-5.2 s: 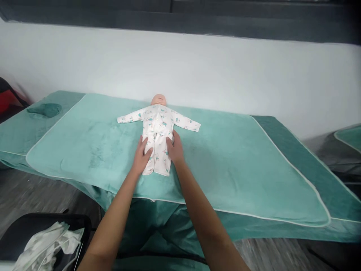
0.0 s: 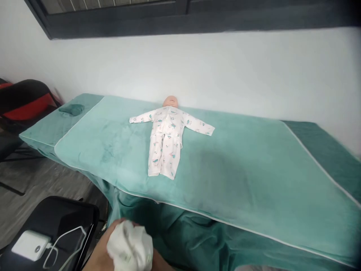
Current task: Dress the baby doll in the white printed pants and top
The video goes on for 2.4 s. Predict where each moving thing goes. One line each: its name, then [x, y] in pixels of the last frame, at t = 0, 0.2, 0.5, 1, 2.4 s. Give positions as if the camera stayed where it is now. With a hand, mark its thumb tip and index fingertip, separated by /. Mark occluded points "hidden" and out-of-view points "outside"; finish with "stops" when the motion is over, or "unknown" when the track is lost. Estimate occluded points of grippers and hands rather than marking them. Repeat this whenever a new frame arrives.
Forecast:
crumpled white baby clothes: [130, 247] [148, 204] [199, 138] [211, 136] [211, 136]
left hand: [129, 227]/[124, 213] [140, 196]/[134, 181] [143, 185]/[142, 173] [151, 131]/[154, 129] [167, 108]/[172, 107]

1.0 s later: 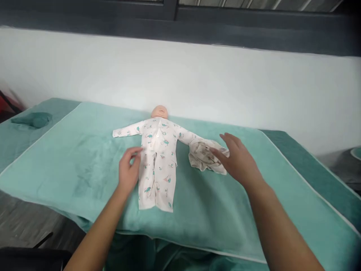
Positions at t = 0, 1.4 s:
left hand: [141, 153]/[144, 150] [158, 122]/[163, 120]
right hand: [209, 149]/[214, 137] [167, 118]/[167, 120]

